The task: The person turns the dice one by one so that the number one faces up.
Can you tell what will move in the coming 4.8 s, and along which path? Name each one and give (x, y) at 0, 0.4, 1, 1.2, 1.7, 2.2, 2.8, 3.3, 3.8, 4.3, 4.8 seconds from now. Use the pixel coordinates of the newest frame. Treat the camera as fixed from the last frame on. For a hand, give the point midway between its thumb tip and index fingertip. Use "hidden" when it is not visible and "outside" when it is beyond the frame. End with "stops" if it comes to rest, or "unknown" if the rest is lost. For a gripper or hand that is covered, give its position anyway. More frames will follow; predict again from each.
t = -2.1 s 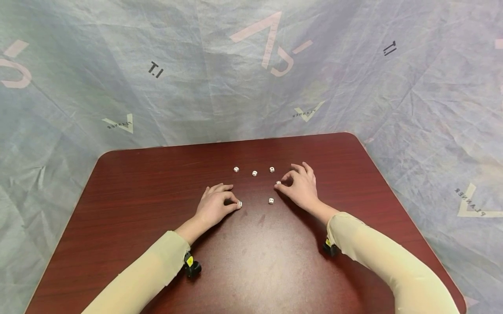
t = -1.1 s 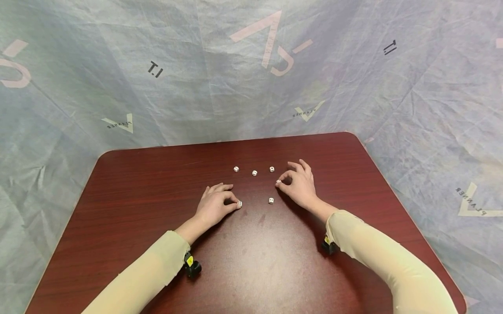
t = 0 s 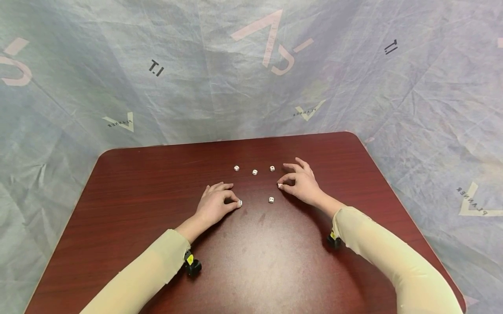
small white die: (280, 186) (280, 186) (280, 186) (280, 186) (280, 186) (280, 186) (280, 184) (278, 169) (279, 178) (276, 185) (278, 186)
right hand: (280, 186) (281, 186) (285, 183) (283, 185) (282, 187) (282, 187) (282, 185) (281, 169) (281, 179) (279, 186) (281, 187)

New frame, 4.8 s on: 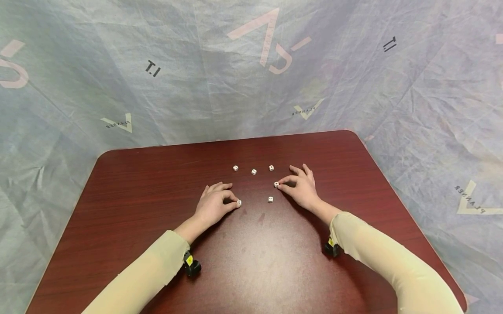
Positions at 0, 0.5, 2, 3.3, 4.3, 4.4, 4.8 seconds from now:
small white die: (277, 185) (277, 185) (286, 164) (279, 165) stops
right hand: (279, 187) (280, 186) (288, 166) (281, 166) stops

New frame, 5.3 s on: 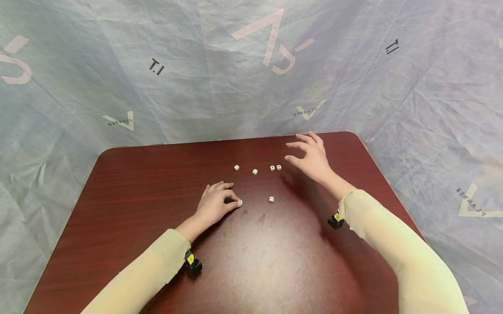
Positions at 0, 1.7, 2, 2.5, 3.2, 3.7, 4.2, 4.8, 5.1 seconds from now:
small white die: (271, 200) (271, 200) (272, 199) (271, 199) (281, 176) (280, 182) stops
right hand: (287, 152) (274, 201) (273, 201) (273, 201) (283, 178) (282, 183) stops

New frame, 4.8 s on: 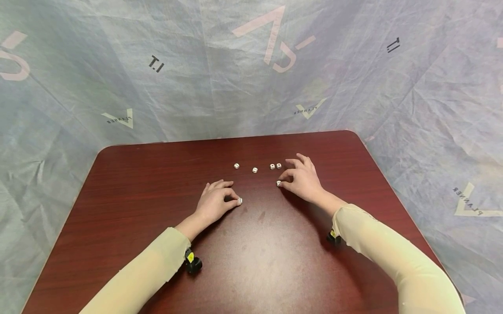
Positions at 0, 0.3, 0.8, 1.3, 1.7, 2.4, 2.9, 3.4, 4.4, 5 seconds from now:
small white die: (279, 183) (279, 183) (279, 184) (279, 174) (281, 169) (279, 181) (278, 185) stops
right hand: (281, 183) (281, 184) (280, 185) (281, 176) (283, 170) (281, 182) stops

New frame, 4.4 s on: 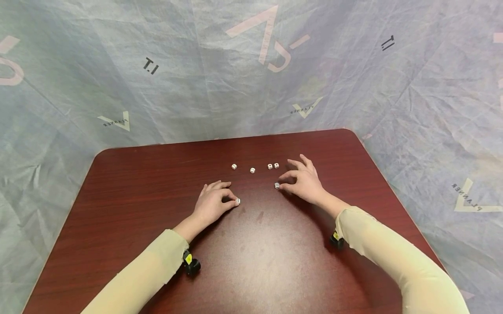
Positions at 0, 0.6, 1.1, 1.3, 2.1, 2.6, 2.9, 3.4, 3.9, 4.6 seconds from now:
small white die: (277, 186) (278, 185) (278, 186) (278, 186) (279, 176) (280, 167) (278, 175) (275, 182) stops
right hand: (281, 184) (278, 186) (278, 187) (278, 187) (281, 176) (283, 168) (281, 175) (278, 183) (279, 185) (282, 187)

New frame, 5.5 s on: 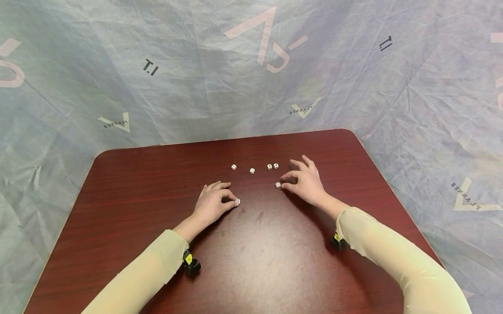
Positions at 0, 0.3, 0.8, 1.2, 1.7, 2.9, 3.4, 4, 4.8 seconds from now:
small white die: (278, 185) (278, 185) (278, 186) (278, 185) (278, 186) (278, 170) (274, 182) stops
right hand: (283, 184) (281, 185) (280, 187) (279, 187) (279, 187) (280, 171) (277, 183) (276, 186) (279, 187)

